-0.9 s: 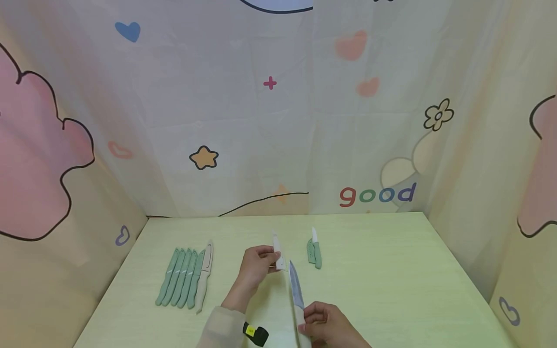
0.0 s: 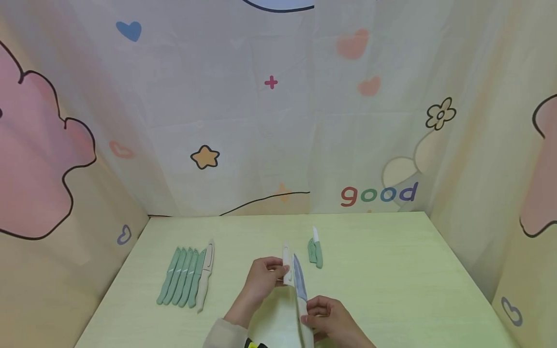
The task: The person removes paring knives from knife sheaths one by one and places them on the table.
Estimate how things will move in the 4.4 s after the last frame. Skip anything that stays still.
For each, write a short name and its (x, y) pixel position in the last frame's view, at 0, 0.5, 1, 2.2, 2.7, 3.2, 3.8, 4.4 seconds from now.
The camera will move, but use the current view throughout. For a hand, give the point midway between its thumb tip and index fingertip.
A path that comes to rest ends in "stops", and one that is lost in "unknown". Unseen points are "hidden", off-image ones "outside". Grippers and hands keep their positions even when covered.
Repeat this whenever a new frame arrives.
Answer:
larger cream-handled knife: (302, 299) (303, 296) (303, 293) (304, 281) (303, 277) (302, 272) (302, 262) (302, 258)
larger cream knife sheath: (288, 266) (291, 270) (291, 274) (293, 279) (293, 277) (292, 270) (291, 261) (293, 257)
left hand: (290, 260) (292, 264) (293, 269) (295, 272) (295, 270) (295, 269) (294, 263) (295, 258)
right hand: (302, 304) (302, 302) (302, 298) (302, 283) (303, 276) (302, 277) (302, 267) (301, 263)

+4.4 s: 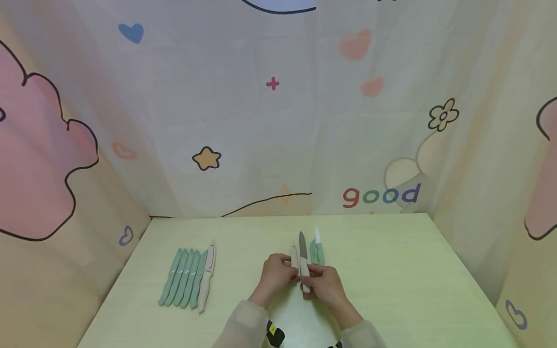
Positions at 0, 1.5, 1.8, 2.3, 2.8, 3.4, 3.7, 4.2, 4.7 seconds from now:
left hand: (296, 259) (296, 256) (295, 254) (293, 255) (291, 257) (272, 264) (259, 268) (224, 278) (209, 281)
right hand: (303, 264) (304, 259) (304, 258) (302, 259) (303, 257) (283, 262) (271, 270) (245, 282) (233, 283)

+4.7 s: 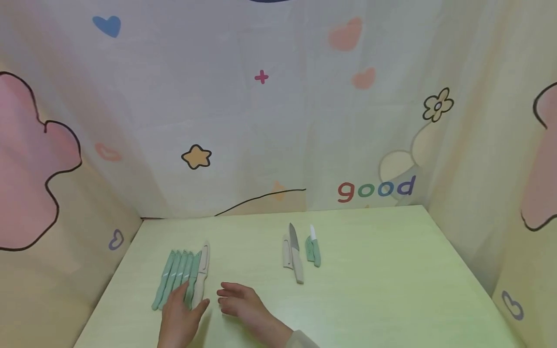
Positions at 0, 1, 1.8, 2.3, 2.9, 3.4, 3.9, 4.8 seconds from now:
smaller cream-handled knife: (200, 284) (202, 285) (218, 282) (247, 281) (281, 277) (293, 276) (301, 276) (299, 278)
smaller cream knife sheath: (205, 258) (204, 258) (217, 257) (245, 253) (277, 248) (291, 246) (299, 245) (297, 249)
left hand: (203, 283) (208, 287) (225, 282) (254, 284) (284, 283) (295, 282) stops
right hand: (227, 284) (214, 293) (232, 281) (252, 278) (280, 275) (292, 274) (298, 273) (298, 276)

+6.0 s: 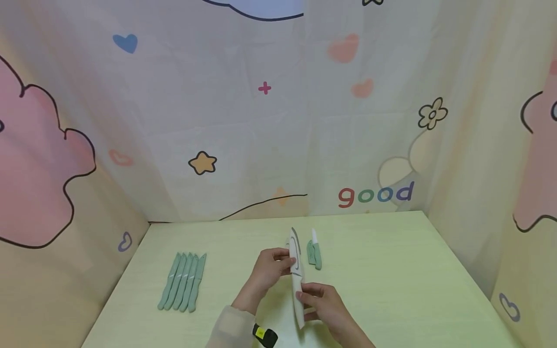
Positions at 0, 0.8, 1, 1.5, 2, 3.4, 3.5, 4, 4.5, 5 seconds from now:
smaller cream-handled knife: (297, 284) (296, 288) (297, 289) (296, 293) (295, 299) (294, 306) (294, 306) (296, 304) (300, 294) (301, 292)
smaller cream knife sheath: (294, 254) (292, 252) (292, 252) (291, 251) (287, 250) (275, 244) (275, 244) (272, 247) (284, 261) (287, 267)
left hand: (296, 250) (294, 249) (294, 250) (292, 249) (289, 247) (279, 242) (278, 242) (276, 244) (286, 257) (290, 263)
right hand: (296, 282) (295, 288) (295, 290) (295, 295) (294, 300) (296, 310) (296, 310) (298, 308) (300, 298) (301, 294)

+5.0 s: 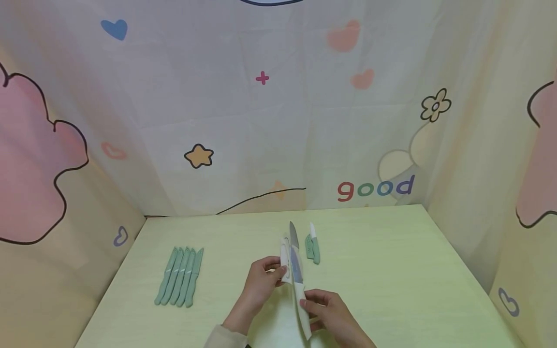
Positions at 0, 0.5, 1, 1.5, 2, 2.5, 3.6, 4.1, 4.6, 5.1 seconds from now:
smaller cream-handled knife: (299, 288) (302, 286) (302, 284) (302, 279) (301, 274) (300, 272) (296, 271) (294, 268) (287, 266) (278, 262)
smaller cream knife sheath: (285, 263) (289, 268) (290, 270) (292, 274) (293, 278) (290, 280) (285, 279) (281, 276) (276, 270) (266, 261)
left hand: (289, 259) (292, 263) (293, 265) (294, 268) (295, 272) (293, 274) (287, 271) (285, 276) (281, 275) (269, 264)
right hand: (299, 290) (301, 288) (301, 286) (301, 280) (301, 274) (299, 273) (297, 271) (295, 275) (289, 275) (280, 266)

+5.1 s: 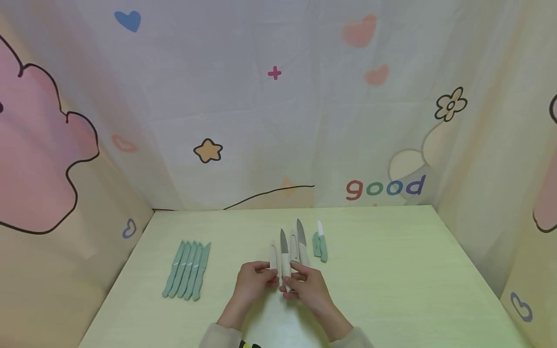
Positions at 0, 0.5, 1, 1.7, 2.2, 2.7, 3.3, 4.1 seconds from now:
left hand: (276, 261) (274, 258) (273, 255) (273, 252) (273, 250) (272, 251) (258, 264) (216, 272)
right hand: (288, 264) (285, 262) (282, 262) (284, 260) (285, 258) (282, 257) (265, 263) (236, 271)

